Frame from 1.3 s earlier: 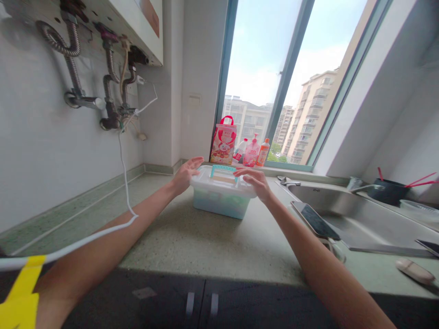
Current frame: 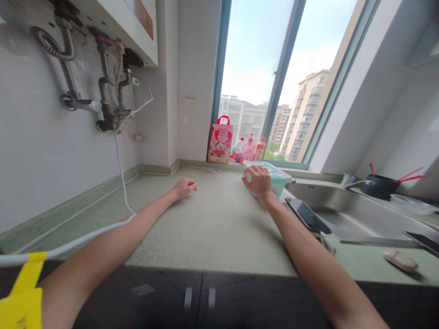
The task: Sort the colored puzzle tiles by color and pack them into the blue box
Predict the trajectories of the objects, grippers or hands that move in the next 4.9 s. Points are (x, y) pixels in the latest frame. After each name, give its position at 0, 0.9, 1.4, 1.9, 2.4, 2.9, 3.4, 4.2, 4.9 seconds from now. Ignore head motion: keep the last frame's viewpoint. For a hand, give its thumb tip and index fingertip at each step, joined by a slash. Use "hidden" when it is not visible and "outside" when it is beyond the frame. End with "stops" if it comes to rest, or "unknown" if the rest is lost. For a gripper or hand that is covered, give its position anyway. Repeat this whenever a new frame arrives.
light blue plastic box: (272, 183) (266, 184) (266, 184) (266, 184) (266, 184) (266, 184) (263, 183) (201, 198) (201, 197)
white lid with teal handle: (268, 170) (267, 170) (267, 170) (267, 170) (267, 170) (267, 170) (266, 169) (202, 178) (202, 178)
left hand: (199, 186)/(195, 191) (197, 193)/(192, 197) (196, 192)/(192, 196) (196, 191)/(191, 196) (198, 192)/(192, 196) (197, 192)/(192, 195) (197, 192)/(192, 195) (182, 168)/(189, 164) (181, 173)/(188, 165)
right hand: (246, 175)/(244, 174) (229, 193)/(231, 198) (230, 194)/(233, 198) (232, 191)/(234, 195) (231, 191)/(233, 195) (249, 174)/(262, 156) (254, 175)/(262, 173) (222, 180)/(217, 186) (231, 178)/(226, 169)

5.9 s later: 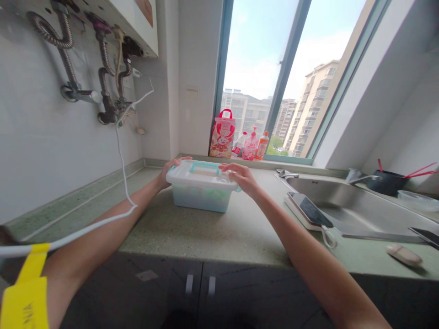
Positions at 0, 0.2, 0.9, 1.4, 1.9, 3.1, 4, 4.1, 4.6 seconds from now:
white lid with teal handle: (203, 174) (204, 175) (205, 176) (205, 177) (204, 175) (206, 167) (263, 166) (263, 166) (260, 168)
right hand: (227, 174)/(221, 174) (227, 174)/(219, 180) (222, 179)/(216, 175) (222, 178)/(215, 172) (224, 175)/(217, 169) (230, 168)/(223, 162) (254, 181)/(263, 167) stops

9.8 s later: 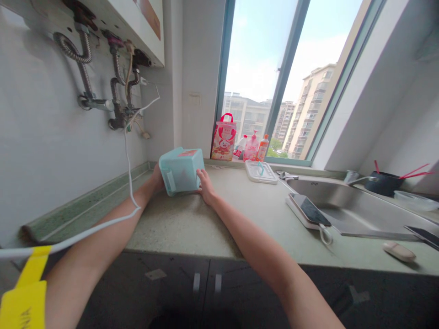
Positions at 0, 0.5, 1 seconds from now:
left hand: (170, 159)/(178, 159) (160, 155)/(175, 157) (159, 157)/(173, 159)
right hand: (197, 169)/(200, 168) (182, 183)/(195, 166) (178, 183)/(194, 165)

